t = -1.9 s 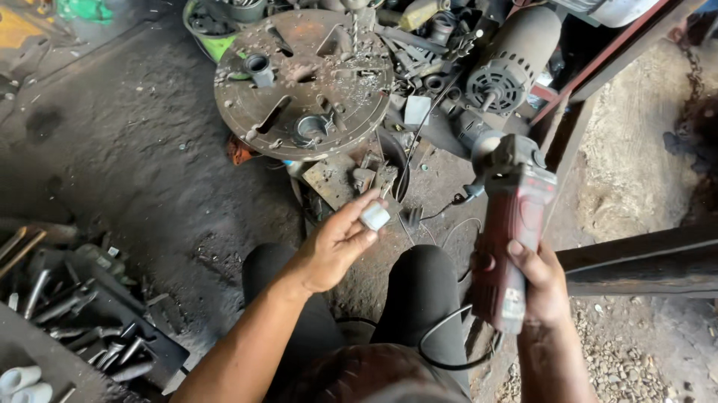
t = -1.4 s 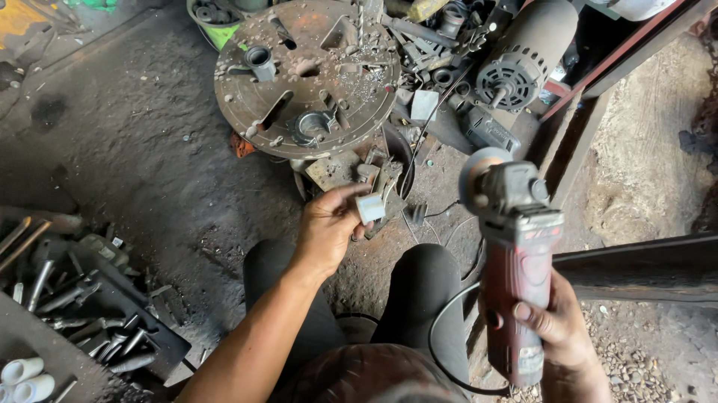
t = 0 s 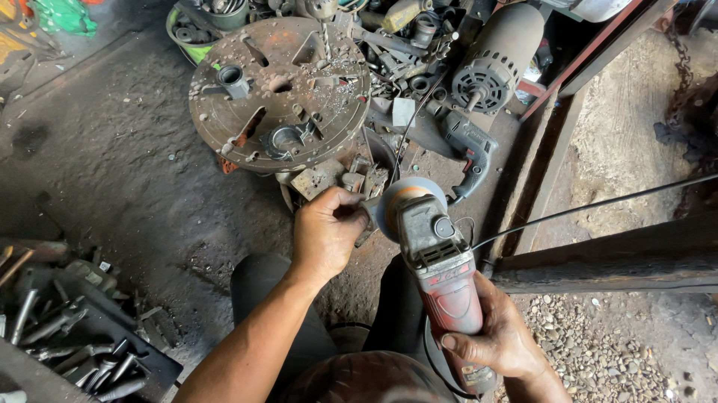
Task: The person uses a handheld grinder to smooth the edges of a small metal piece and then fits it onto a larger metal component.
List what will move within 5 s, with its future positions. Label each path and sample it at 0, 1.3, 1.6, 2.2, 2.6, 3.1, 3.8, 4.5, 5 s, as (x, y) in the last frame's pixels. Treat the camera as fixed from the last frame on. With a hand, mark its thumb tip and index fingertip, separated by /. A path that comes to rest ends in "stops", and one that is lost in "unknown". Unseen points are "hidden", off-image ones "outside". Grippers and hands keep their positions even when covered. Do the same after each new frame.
red angle grinder: (442, 280) (446, 278) (454, 271) (446, 275) (449, 273) (448, 272) (458, 267) (460, 266) (444, 272)
right hand: (443, 340)/(441, 291) (440, 341)/(440, 290) (447, 329)/(450, 283) (440, 336)/(440, 283) (442, 332)/(445, 285) (442, 330)/(443, 282) (448, 328)/(452, 279) (450, 325)/(454, 283) (439, 334)/(438, 282)

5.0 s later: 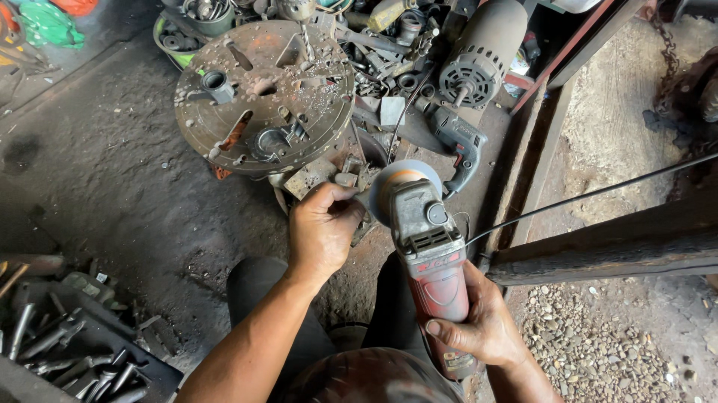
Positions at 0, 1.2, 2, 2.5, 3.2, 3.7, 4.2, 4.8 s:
red angle grinder: (433, 265) (435, 262) (445, 255) (432, 261) (434, 261) (435, 259) (444, 252) (431, 258)

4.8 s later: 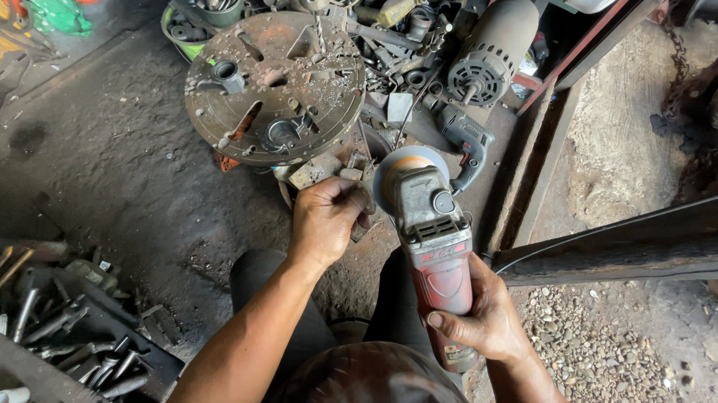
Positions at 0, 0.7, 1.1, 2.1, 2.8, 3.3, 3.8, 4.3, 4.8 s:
red angle grinder: (438, 254) (441, 251) (453, 243) (442, 235) (442, 237) (431, 241) (446, 235) (433, 241) (434, 240)
small whitish cylindrical bushing: (368, 191) (372, 191) (367, 183) (366, 172) (362, 174) stops
left hand: (369, 190)/(370, 204) (365, 193)/(365, 198) (366, 185)/(360, 181) (361, 175)/(364, 172) (357, 177)/(355, 181) (360, 176)/(356, 187) (352, 172)/(352, 181) (363, 175)/(361, 185) (363, 174)/(362, 184)
right hand: (431, 317)/(431, 266) (433, 311)/(437, 264) (441, 307)/(446, 264) (431, 301)/(435, 256) (433, 306)/(436, 258) (424, 305)/(427, 255) (434, 305)/(437, 260) (425, 305)/(429, 258) (425, 305)/(430, 258)

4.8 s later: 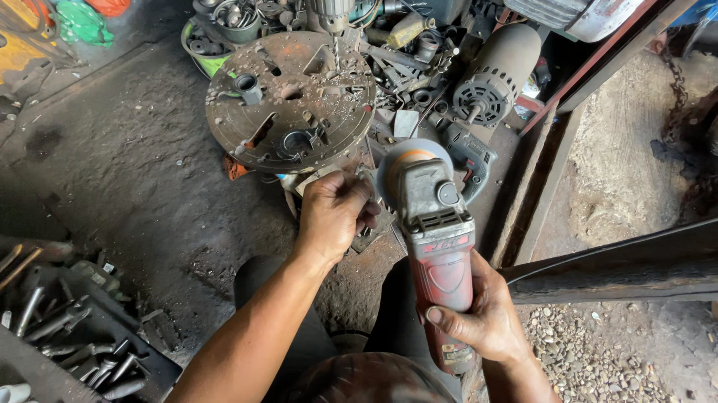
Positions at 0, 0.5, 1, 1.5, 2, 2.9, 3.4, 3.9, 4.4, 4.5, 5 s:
red angle grinder: (439, 249) (450, 242) (439, 245) (442, 241) (448, 241) (438, 249) (496, 236) stops
left hand: (373, 184)/(371, 193) (363, 183)/(362, 179) (371, 182)/(372, 190) (370, 186)/(369, 194) (369, 188)/(370, 192) (372, 187)/(370, 196) (360, 181)/(365, 182) (368, 181)/(369, 187) (362, 181)/(367, 193) (363, 184)/(370, 195) (372, 181)/(373, 185)
right hand: (430, 311)/(435, 267) (438, 308)/(441, 261) (431, 309)/(435, 264) (433, 305)/(436, 261) (436, 304)/(441, 258) (430, 311)/(436, 269) (486, 301)/(478, 262) (486, 300)/(489, 268) (484, 300)/(481, 273) stops

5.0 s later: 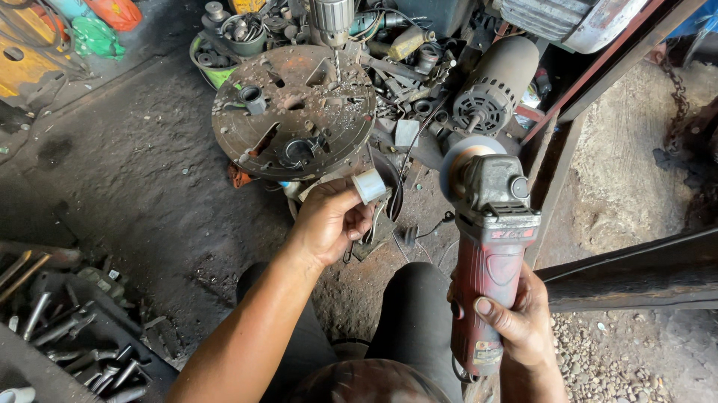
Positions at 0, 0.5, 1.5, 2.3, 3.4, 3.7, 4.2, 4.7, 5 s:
red angle grinder: (491, 245) (460, 253) (444, 248) (441, 254) (447, 244) (438, 251) (450, 249) stops
right hand: (479, 305)/(474, 276) (450, 318)/(453, 276) (434, 310)/(441, 271) (435, 316)/(438, 270) (439, 307)/(440, 264) (434, 314)/(436, 271) (439, 313)/(444, 275) stops

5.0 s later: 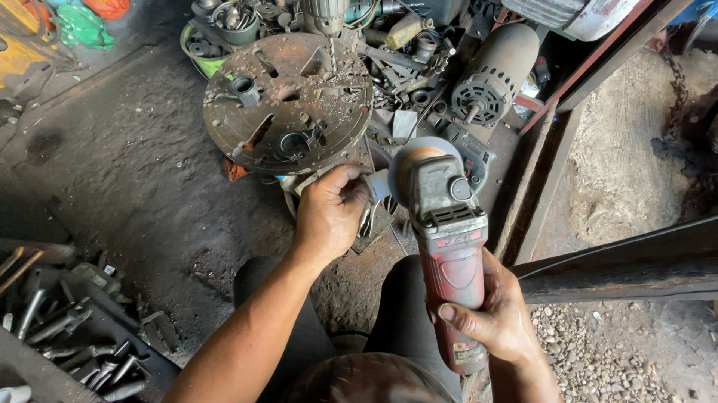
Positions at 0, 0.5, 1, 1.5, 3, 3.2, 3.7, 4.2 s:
red angle grinder: (451, 244) (447, 241) (440, 245) (448, 243) (443, 205) (444, 201) (390, 216) (342, 205)
small whitish cylindrical bushing: (378, 185) (376, 184) (373, 185) (376, 182) (408, 300) (407, 299) (326, 269) (283, 269)
left hand: (368, 188)/(375, 179) (365, 187)/(372, 173) (367, 185)/(372, 175) (363, 182)/(366, 171) (410, 293)/(437, 279) (409, 287)/(431, 279) (323, 272)/(325, 260) (284, 268)/(288, 259)
right hand: (441, 310)/(444, 270) (438, 307)/(442, 266) (434, 309)/(438, 267) (438, 309)/(442, 267) (444, 198)/(429, 213) (445, 197)/(434, 208) (396, 229)/(388, 223) (353, 215)/(341, 184)

